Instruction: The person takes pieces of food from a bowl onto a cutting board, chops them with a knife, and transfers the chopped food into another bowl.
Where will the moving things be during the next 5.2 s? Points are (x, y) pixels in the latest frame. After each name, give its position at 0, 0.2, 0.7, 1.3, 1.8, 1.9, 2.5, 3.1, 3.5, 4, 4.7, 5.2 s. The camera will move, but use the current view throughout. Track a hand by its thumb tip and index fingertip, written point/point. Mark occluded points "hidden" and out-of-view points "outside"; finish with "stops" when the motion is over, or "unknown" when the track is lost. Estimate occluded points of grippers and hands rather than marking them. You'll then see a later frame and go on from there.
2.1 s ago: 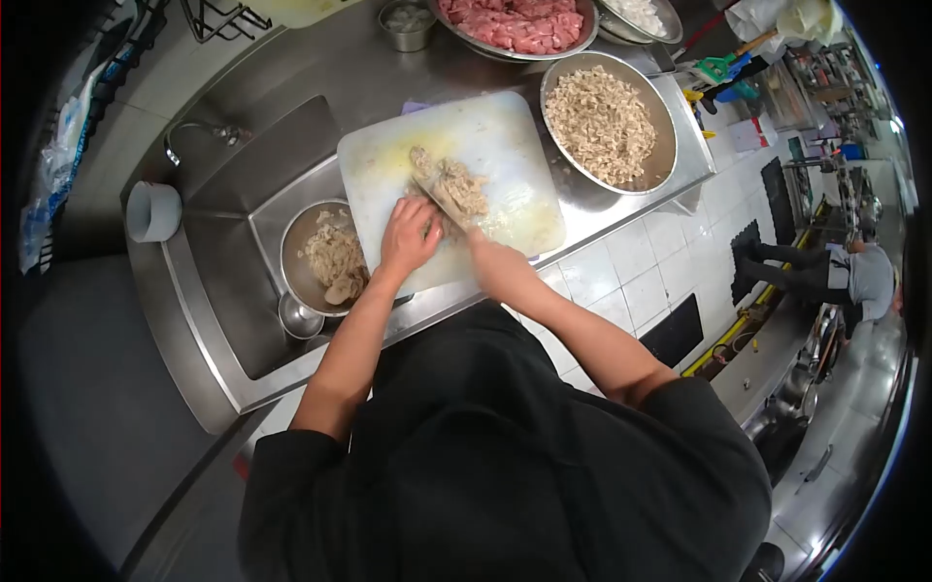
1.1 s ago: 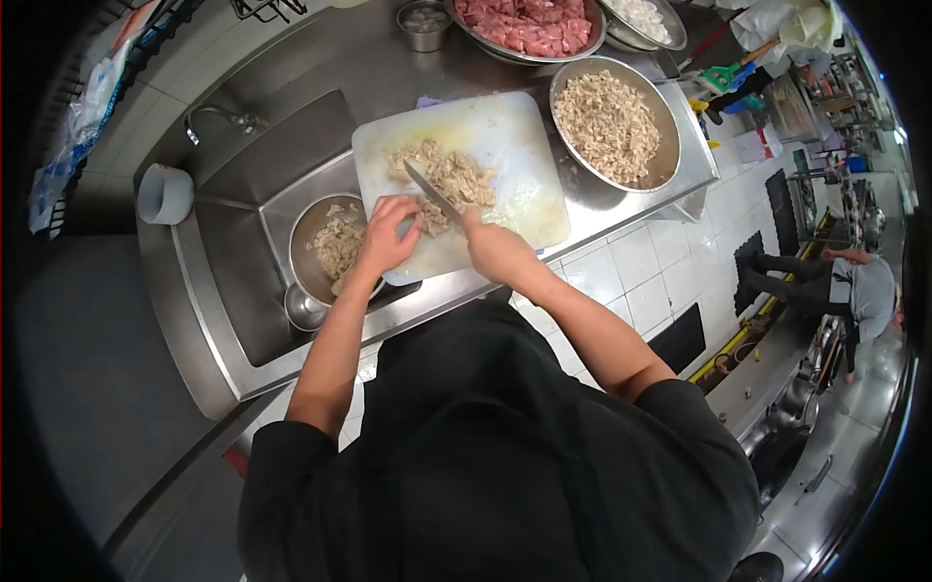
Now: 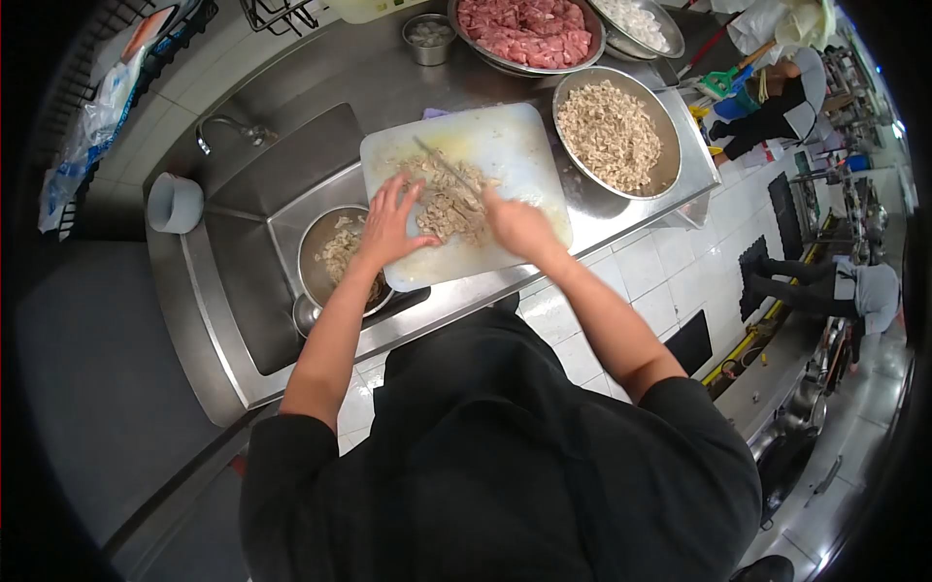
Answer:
kitchen cleaver with dark handle: (462, 176) (479, 155) (464, 202) (521, 204) (498, 180) (497, 201) (496, 169) (521, 203) (514, 207) (502, 208) (488, 215) (479, 181)
pile of chopped pale cooked meat: (449, 199) (455, 200) (467, 231) (495, 221) (478, 229) (480, 227) (520, 247) (512, 225) (486, 221) (465, 225) (479, 215) (477, 220)
left hand: (437, 239)/(421, 180) (437, 229)/(426, 173) (459, 258)/(443, 218) (489, 237)/(491, 189) (483, 218)/(488, 208) (482, 217)/(488, 208) (488, 229)/(490, 208) (494, 228)/(481, 191) (489, 231)/(475, 193) (476, 230)/(484, 199) (476, 220)/(479, 209) (472, 219)/(476, 212)
right hand: (499, 213)/(494, 203) (510, 179)/(505, 170) (507, 205)/(498, 197) (540, 245)/(541, 232) (511, 215)/(512, 203) (506, 240)/(512, 229) (501, 212)/(509, 194) (534, 245)/(536, 228) (526, 254)/(530, 234) (514, 258)/(521, 245) (498, 256)/(502, 247) (492, 227)/(494, 216)

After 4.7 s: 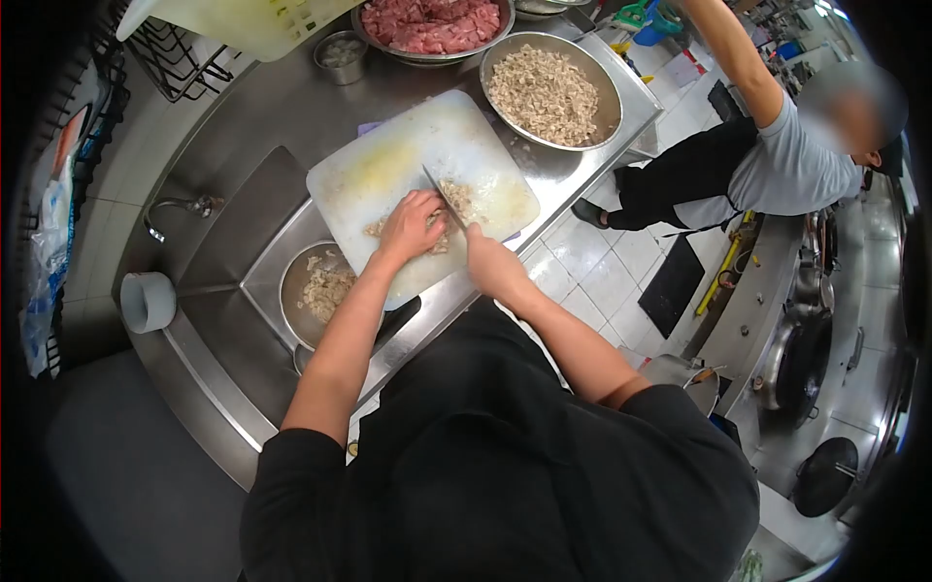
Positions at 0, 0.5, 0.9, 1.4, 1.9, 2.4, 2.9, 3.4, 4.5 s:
kitchen cleaver with dark handle: (453, 210) (433, 180) (433, 197) (453, 210) (432, 182) (430, 206) (421, 186) (417, 197) (449, 208)
left hand: (443, 218)/(442, 206) (438, 218)/(439, 210) (434, 220)/(434, 214) (435, 209)/(434, 202) (436, 212)/(435, 208) (429, 227)/(430, 213) (426, 224)/(425, 210) (420, 228)/(421, 216) (432, 235)/(418, 204)
right hand: (475, 246)/(476, 235) (460, 220)/(458, 208) (458, 239)/(459, 229) (485, 247)/(482, 238) (453, 225)/(457, 210) (463, 248)/(461, 238) (450, 219)/(448, 205) (449, 235)/(447, 223) (478, 240)/(476, 228)

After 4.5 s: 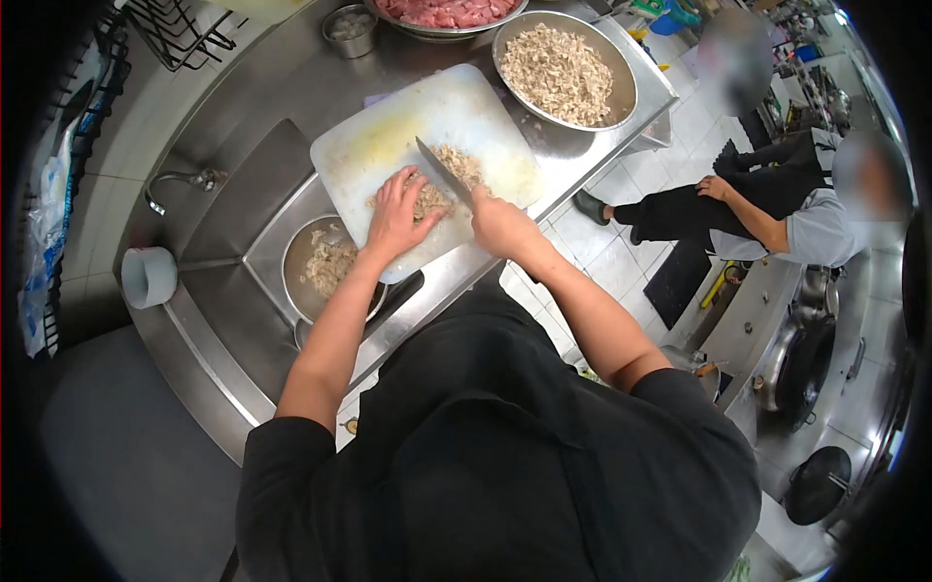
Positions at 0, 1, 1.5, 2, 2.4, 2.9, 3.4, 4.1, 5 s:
kitchen cleaver with dark handle: (456, 183) (434, 170) (446, 171) (412, 165) (412, 167) (418, 197) (406, 175) (412, 177) (436, 226)
left hand: (437, 210)/(424, 178) (430, 205)/(433, 196) (423, 202)/(421, 184) (419, 206)/(418, 194) (415, 205)/(416, 195) (409, 208)/(410, 198) (411, 216)/(411, 206) (404, 214)/(398, 197) (428, 240)/(427, 234)
right hand: (485, 217)/(483, 204) (457, 206)/(457, 197) (469, 206)/(470, 193) (442, 207)/(441, 193) (436, 197)/(439, 186) (451, 246)/(451, 233) (435, 217)/(437, 205) (434, 214)/(443, 207) (465, 253)/(465, 239)

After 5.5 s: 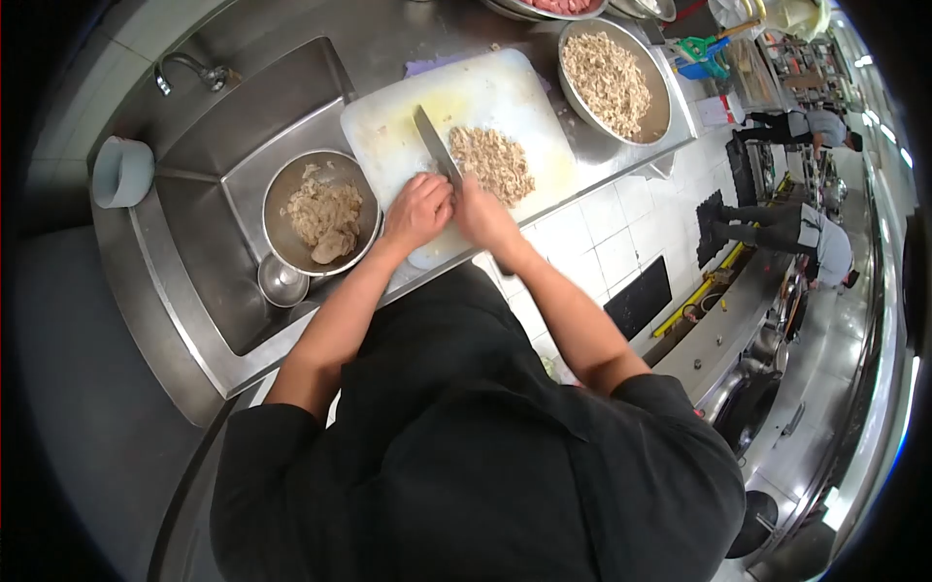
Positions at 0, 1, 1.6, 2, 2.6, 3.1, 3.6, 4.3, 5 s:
kitchen cleaver with dark handle: (444, 159) (443, 190) (422, 168) (420, 162) (413, 186) (393, 174) (423, 168) (561, 186) (539, 177)
left hand: (447, 201)/(449, 192) (432, 202)/(435, 191) (420, 212)/(426, 199) (419, 209)/(422, 197) (408, 214)/(413, 203) (395, 212)/(403, 204) (399, 213)/(401, 195) (517, 152)/(493, 119) (539, 126)/(526, 110)
right hand: (460, 203)/(469, 192) (464, 226)/(467, 216) (450, 206)/(449, 198) (443, 199)/(445, 186) (435, 224)/(437, 212) (424, 210)/(424, 203) (437, 195)/(446, 186) (564, 199)/(560, 199) (547, 198)/(538, 190)

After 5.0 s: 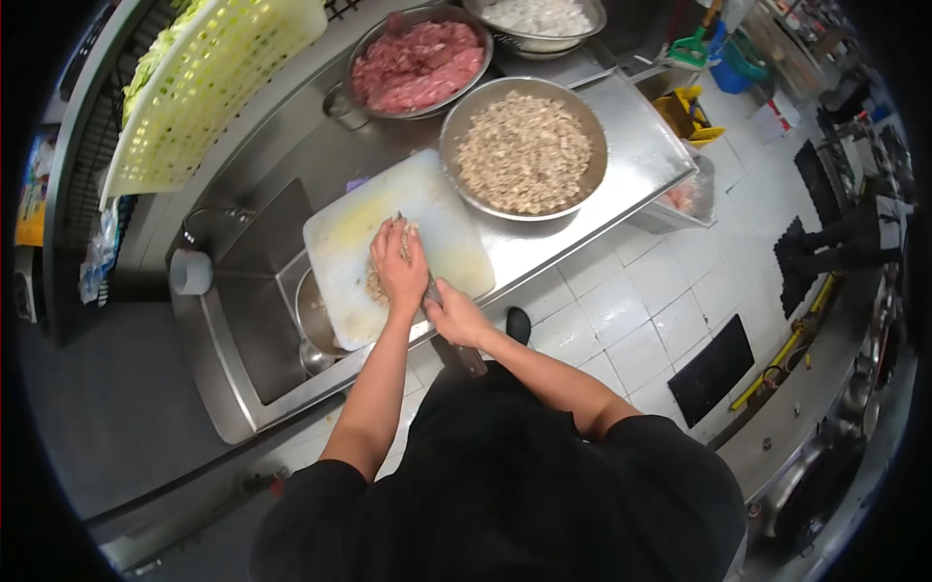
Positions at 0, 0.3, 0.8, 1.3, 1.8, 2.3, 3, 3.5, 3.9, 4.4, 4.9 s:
kitchen cleaver with dark handle: (425, 282) (517, 244) (461, 229) (415, 265) (418, 287) (576, 224) (427, 258) (379, 243) stops
pile of chopped pale cooked meat: (398, 260) (519, 141) (507, 144) stops
left hand: (414, 234)/(403, 221) (523, 129)/(516, 112) (374, 199)/(368, 191) (413, 308)/(370, 257) (423, 259)/(399, 247) (511, 120)/(514, 117) (286, 196)/(284, 187) (337, 297)/(329, 289) (355, 307)/(360, 302) (345, 311)/(346, 301) (320, 300)/(322, 300)
right hand: (428, 303)/(434, 293) (513, 268)/(514, 258) (495, 268)/(486, 242) (452, 293)/(443, 275) (432, 311)/(439, 310) (574, 254)/(571, 258) (440, 280)/(451, 278) (382, 262)/(392, 259) stops

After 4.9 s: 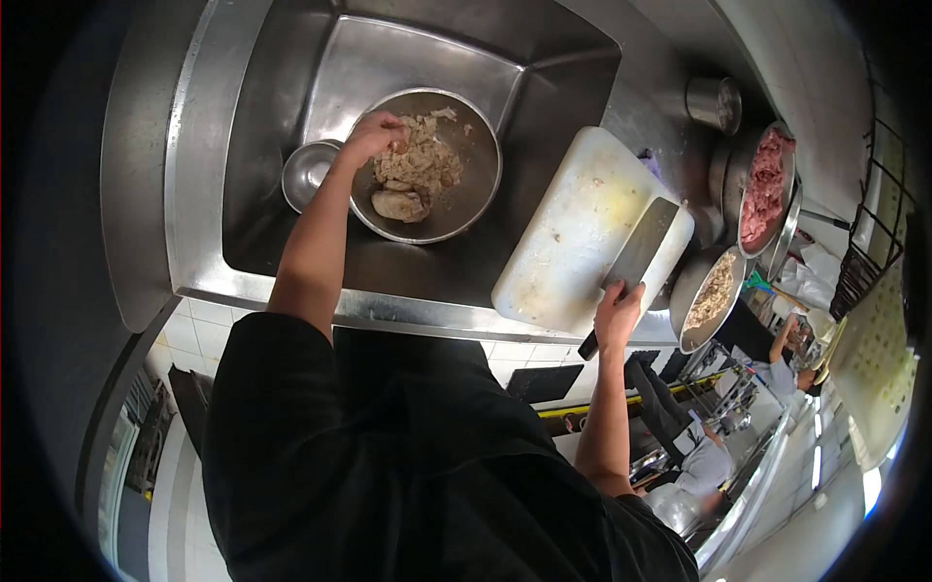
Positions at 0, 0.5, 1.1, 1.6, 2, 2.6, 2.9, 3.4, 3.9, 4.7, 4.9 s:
kitchen cleaver with dark handle: (635, 260) (635, 260) (632, 261) (634, 260) (633, 260) (635, 259) (634, 260) (634, 261) (649, 292) (645, 318) (631, 314)
handful of pale cooked meat pieces: (419, 156) (419, 156) (419, 156) (419, 156) (419, 156) (419, 156) (417, 153) (422, 148) (640, 286) (616, 282) (617, 284)
brown ginger slice: (396, 141) (399, 135) (322, 184) (322, 184) (322, 184) (322, 184) (322, 184) (322, 184) (322, 184) hidden hidden
small yellowish ginger piece: hidden hidden hidden hidden (453, 153) (284, 189) (280, 204) stops
left hand: (407, 131)/(400, 127) (408, 141)/(402, 144) (385, 169)/(386, 168) (427, 172)/(429, 164) (455, 170)/(453, 161) (332, 184)/(330, 174) (429, 163)/(448, 147) (428, 169)/(430, 147) (621, 307)/(644, 291) (618, 273)/(625, 252) (598, 296)/(619, 281)
right hand: (619, 281)/(625, 285) (620, 281)/(625, 285) (619, 280)/(623, 285) (618, 281)/(623, 285) (618, 282)/(622, 286) (619, 280)/(624, 285) (619, 281)/(624, 285) (619, 284)/(622, 288) (636, 314)/(635, 314) (632, 345)/(636, 339) (619, 345)/(623, 338)

